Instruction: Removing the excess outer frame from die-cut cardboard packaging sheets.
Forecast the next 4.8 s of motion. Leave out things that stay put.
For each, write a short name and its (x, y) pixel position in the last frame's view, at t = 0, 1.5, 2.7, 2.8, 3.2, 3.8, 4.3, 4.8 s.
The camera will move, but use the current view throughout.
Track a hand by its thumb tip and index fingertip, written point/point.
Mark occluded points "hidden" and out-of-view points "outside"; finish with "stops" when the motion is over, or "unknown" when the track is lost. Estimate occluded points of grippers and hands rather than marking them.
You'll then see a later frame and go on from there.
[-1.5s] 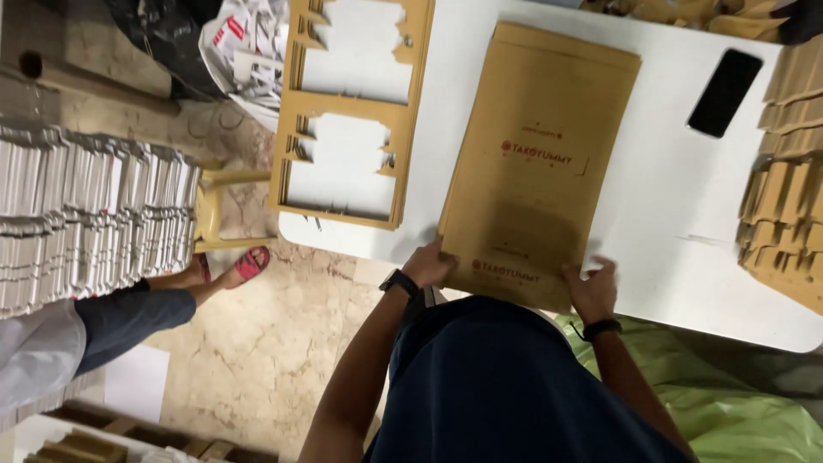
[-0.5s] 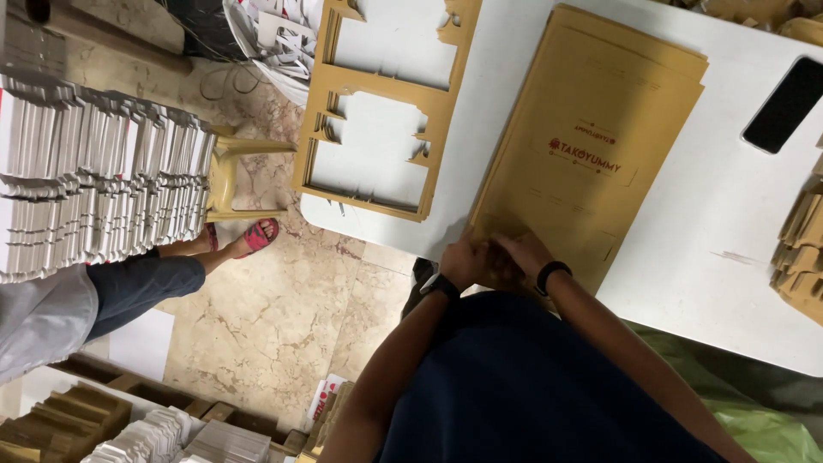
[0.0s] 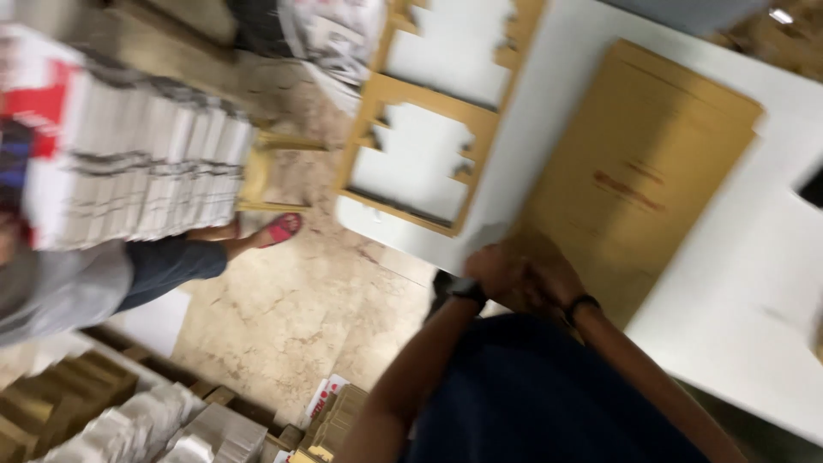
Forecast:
brown die-cut TAKOYUMMY cardboard sheets with outer frame: (625, 199) (603, 169) (618, 189) (616, 191) (618, 193) (625, 189) (620, 180) (618, 184)
left hand: (517, 252)/(510, 261) (539, 279)/(535, 277) (528, 266)/(510, 248) (534, 269)/(521, 246) (544, 271)/(521, 233) (623, 271)/(640, 216) (621, 264)/(624, 203) (621, 288)/(634, 222)
right hand: (524, 239)/(522, 252) (510, 272)/(515, 266) (597, 273)/(590, 286) (622, 301)/(625, 306) (644, 321)/(615, 316) (610, 308)/(605, 311) (616, 297)/(605, 304) (612, 298)/(608, 319)

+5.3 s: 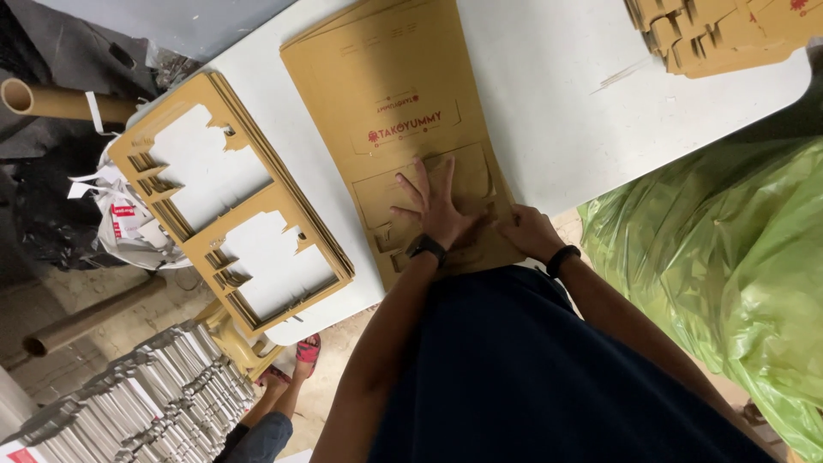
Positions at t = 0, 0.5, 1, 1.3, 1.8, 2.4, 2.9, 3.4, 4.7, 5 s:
left hand: (491, 212)/(450, 158) (484, 237)/(456, 173) (485, 241)/(454, 175) (473, 240)/(475, 219) (486, 217)/(454, 173) (481, 212)/(455, 167) (482, 215)/(456, 168) (482, 214)/(456, 168) (475, 233)/(469, 205) (459, 220)/(460, 189)
right hand: (492, 222)/(506, 230) (471, 225)/(469, 213) (480, 209)/(489, 214) (484, 181)/(483, 206) (487, 208)/(482, 214) (478, 197)/(479, 210) (482, 199)/(485, 206) (472, 206)/(478, 211) (484, 160)/(486, 158) (489, 159)/(486, 143)

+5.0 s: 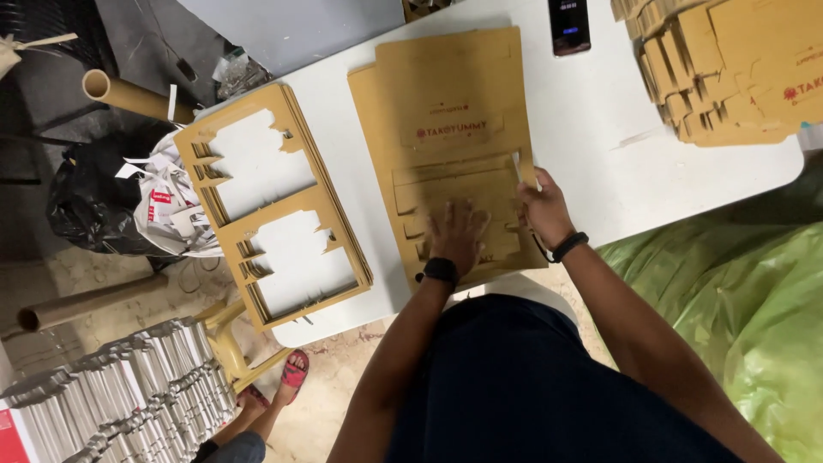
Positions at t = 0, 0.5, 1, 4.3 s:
brown die-cut TAKOYUMMY cardboard sheets with outer frame: (458, 157) (458, 157) (441, 115) (369, 93)
left hand: (480, 243)/(486, 215) (483, 245)/(476, 241) (464, 173)/(461, 163) (343, 96)/(334, 49)
right hand: (520, 184)/(518, 172) (548, 171)/(528, 182) (469, 197)/(462, 167) (536, 229)/(527, 217)

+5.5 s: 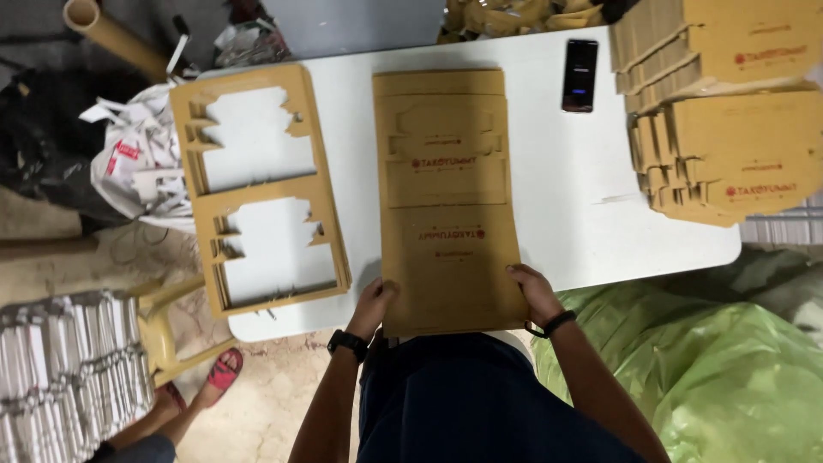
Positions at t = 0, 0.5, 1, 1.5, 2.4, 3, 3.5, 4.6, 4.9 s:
left hand: (398, 284)/(397, 280) (391, 287)/(379, 291) (411, 278)/(397, 284) (386, 262)/(381, 268) (391, 249)/(387, 264) (400, 259)/(392, 263) (398, 234)/(382, 242) (402, 230)/(395, 228) (421, 238)/(408, 235)
right hand: (505, 268)/(506, 263) (403, 296)/(411, 300) (417, 292)/(425, 298) (390, 248)/(406, 281) (394, 252)/(409, 276) (413, 289)/(424, 296) (422, 243)/(421, 263) (404, 237)/(414, 261) (425, 268)/(431, 275)

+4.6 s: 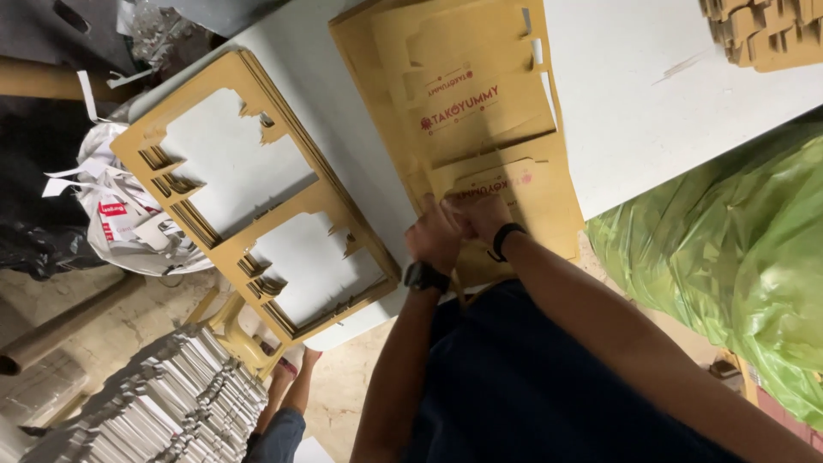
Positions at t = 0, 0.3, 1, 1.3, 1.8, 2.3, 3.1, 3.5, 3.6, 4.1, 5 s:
brown die-cut TAKOYUMMY cardboard sheets with outer frame: (476, 148) (496, 149) (507, 156) (505, 161) (495, 154) stops
left hand: (444, 209)/(433, 206) (473, 221)/(457, 221) (479, 214)/(467, 188) (453, 202)/(452, 201) (548, 183)/(487, 162) (548, 196)/(489, 160) (553, 202)/(492, 157) (546, 188)/(488, 156) (552, 193)/(488, 158) (542, 200)/(488, 158) (538, 229)/(515, 174)
right hand: (444, 205)/(463, 228) (472, 219)/(481, 227) (578, 163)/(575, 159) (567, 171)/(567, 161) (561, 171)/(565, 182) (567, 189)/(566, 167) (548, 190)/(569, 197) (558, 198)/(566, 202) (558, 208)/(566, 200) (560, 219)/(569, 211) (554, 215)/(548, 217)

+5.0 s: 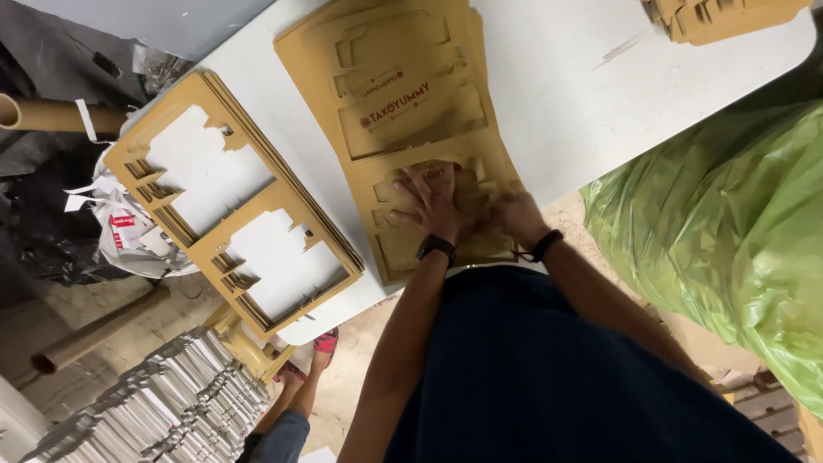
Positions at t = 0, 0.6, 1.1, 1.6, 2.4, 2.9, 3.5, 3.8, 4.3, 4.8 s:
brown die-cut TAKOYUMMY cardboard sheets with outer frame: (424, 144) (442, 153) (438, 164) (414, 169) (419, 184) (422, 235) (461, 278) (439, 280) (456, 274) (468, 275)
left hand: (479, 215)/(447, 161) (438, 192)/(430, 167) (386, 193)/(380, 165) (434, 228)/(432, 188) (446, 229)/(439, 179) (417, 254)/(399, 242) (488, 309)/(465, 304) (428, 297)/(425, 285) (471, 258)/(435, 235) (467, 256)/(441, 236)
right hand: (491, 200)/(489, 203) (504, 217)/(502, 233) (506, 218)/(501, 224) (500, 220)/(499, 218) (486, 273)/(493, 265) (486, 273)/(487, 268) (519, 287)/(522, 282) (521, 288)/(523, 283) (544, 312)/(550, 316) (555, 285)/(565, 294)

